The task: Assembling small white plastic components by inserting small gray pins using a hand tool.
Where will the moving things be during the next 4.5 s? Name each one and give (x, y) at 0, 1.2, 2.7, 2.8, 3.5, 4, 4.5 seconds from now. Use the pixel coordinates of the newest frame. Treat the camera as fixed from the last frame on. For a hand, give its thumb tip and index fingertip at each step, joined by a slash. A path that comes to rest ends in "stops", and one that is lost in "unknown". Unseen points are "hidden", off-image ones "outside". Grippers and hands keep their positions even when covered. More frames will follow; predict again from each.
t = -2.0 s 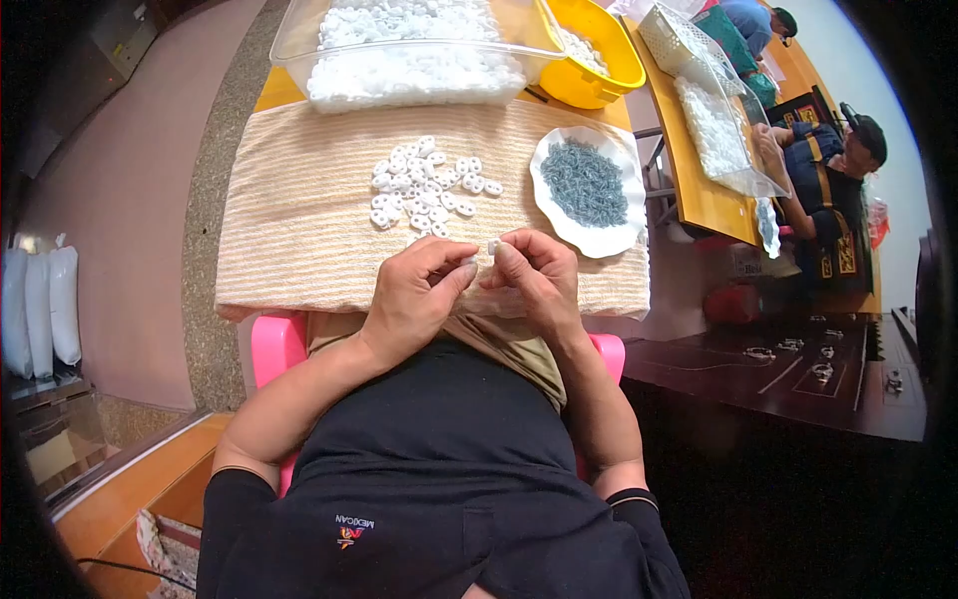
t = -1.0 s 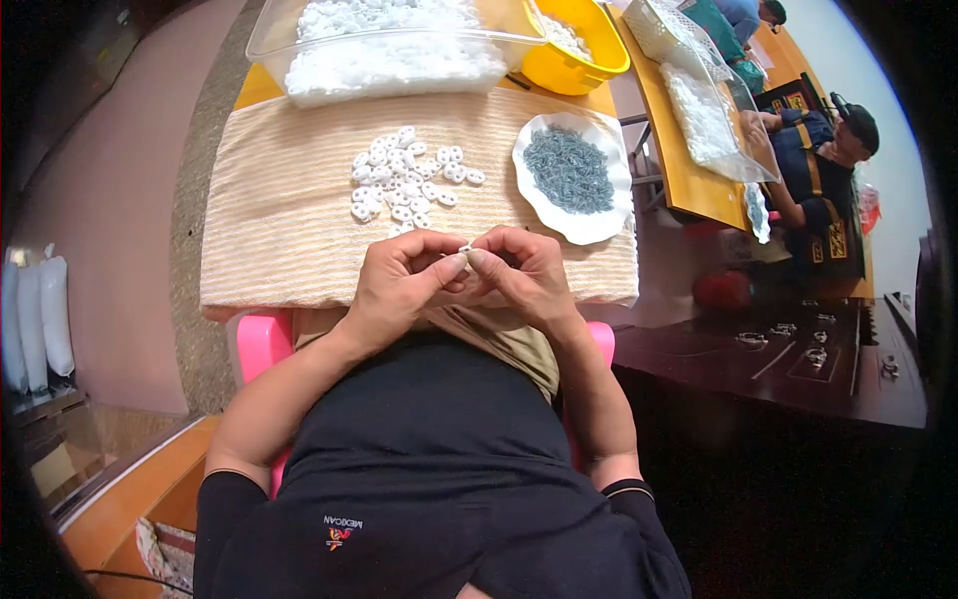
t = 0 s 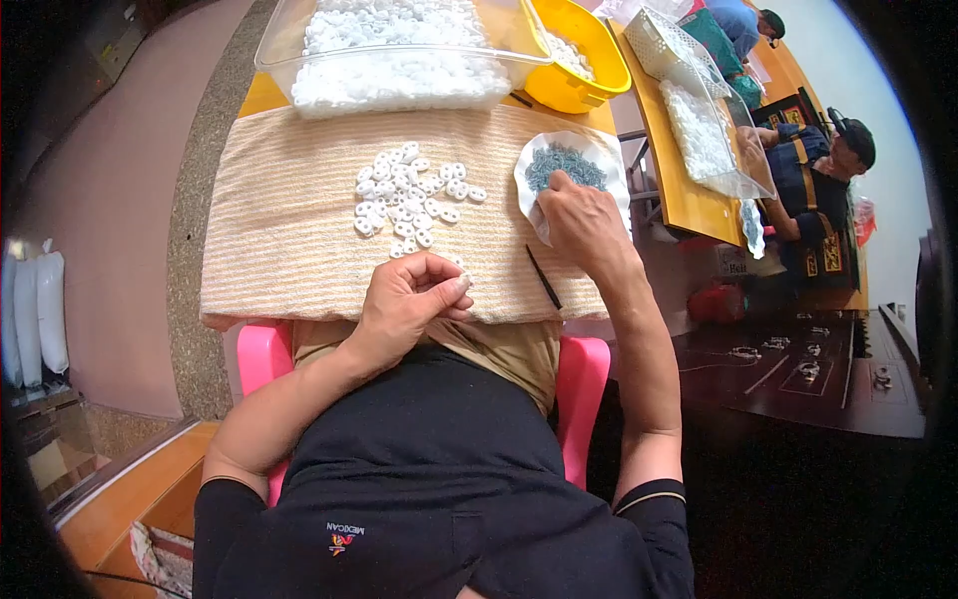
small gray pin: hidden (543, 200) (525, 227) (513, 239) (473, 288) (469, 279) (482, 268)
right hand: (554, 212)/(556, 209) (554, 206)/(556, 200) (536, 224)/(539, 232) (523, 236)/(526, 244) (477, 284)/(484, 284) (476, 287)/(471, 281) (493, 268)/(484, 271)

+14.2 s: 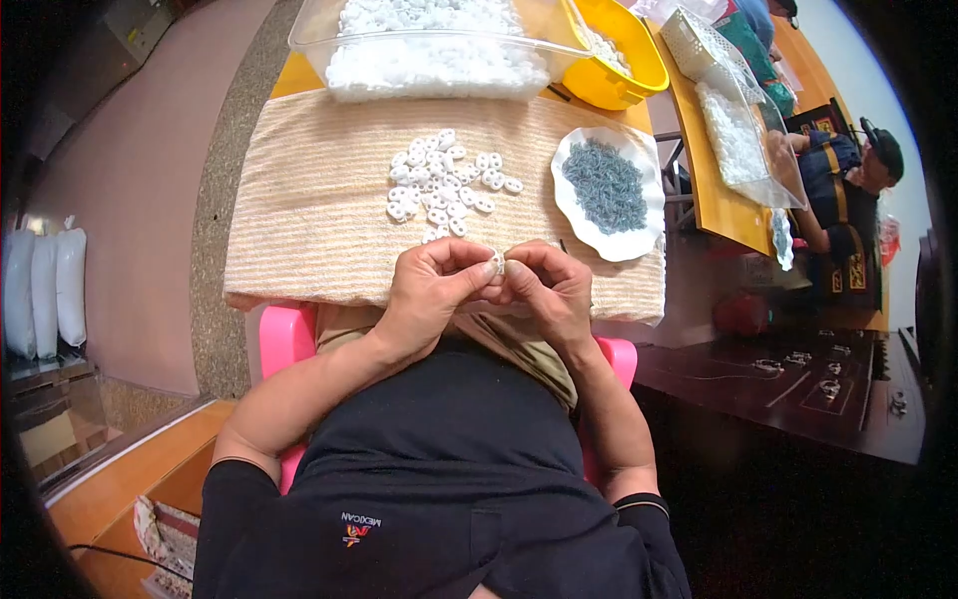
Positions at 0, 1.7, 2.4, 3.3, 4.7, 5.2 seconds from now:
small white plastic base: (497, 265) (497, 261) (461, 217) (464, 224) (484, 248) (487, 249)
right hand: (511, 264)/(504, 261) (510, 266)/(500, 255) (505, 267)/(507, 250) (507, 261)/(500, 238) (504, 269)/(501, 250) (500, 268)/(498, 245)

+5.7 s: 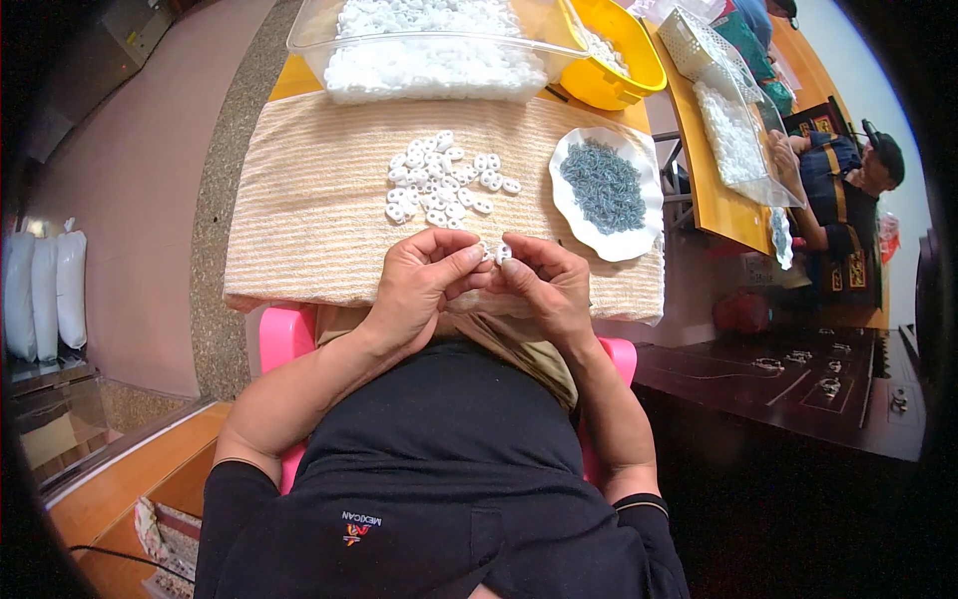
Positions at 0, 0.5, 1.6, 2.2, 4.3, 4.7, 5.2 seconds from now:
small white plastic base: (486, 252) (491, 254) (492, 258) (493, 259) (494, 264) (498, 270) (500, 275)
white oval two-hole plastic cap: (503, 253) (509, 250) (509, 251) (507, 255) (501, 263) (504, 268) (506, 273)
left hand: (473, 251)/(476, 240) (476, 253)/(479, 245) (478, 256)/(482, 248) (481, 257)/(484, 251) (486, 262)/(493, 257) (489, 268)/(495, 263) (492, 274)/(495, 271)
right hand: (507, 265)/(503, 240) (513, 262)/(508, 235) (516, 261)/(506, 233) (513, 264)/(504, 236) (508, 272)/(498, 249) (511, 276)/(500, 254) (511, 281)/(498, 261)

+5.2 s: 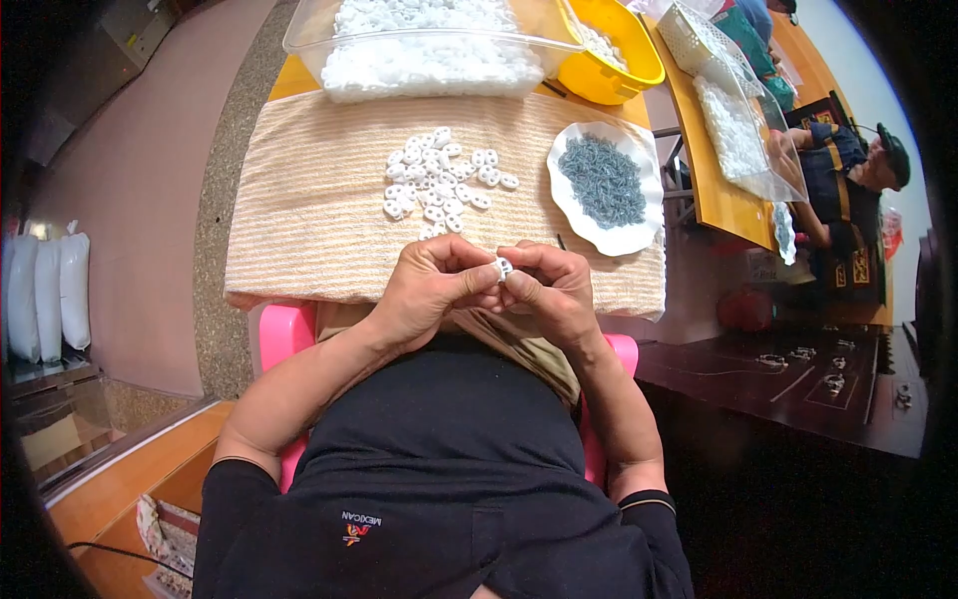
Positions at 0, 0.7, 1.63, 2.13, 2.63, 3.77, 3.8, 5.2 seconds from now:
white oval two-hole plastic cap: (507, 181) (507, 181) (507, 181) (507, 181) (507, 181) (510, 183) (511, 184) (420, 238)
left hand: (491, 269)/(494, 266) (492, 261)/(497, 257) (496, 266)/(501, 266) (495, 268)/(500, 266) (486, 269)/(493, 262) (501, 270)/(507, 263) (501, 270)/(507, 264) (526, 369)/(531, 360)
right hand: (510, 276)/(497, 256) (510, 268)/(499, 246) (511, 274)/(496, 252) (511, 275)/(501, 254) (510, 275)/(503, 250) (522, 193)/(522, 180) (522, 193)/(523, 182) (448, 253)/(443, 237)

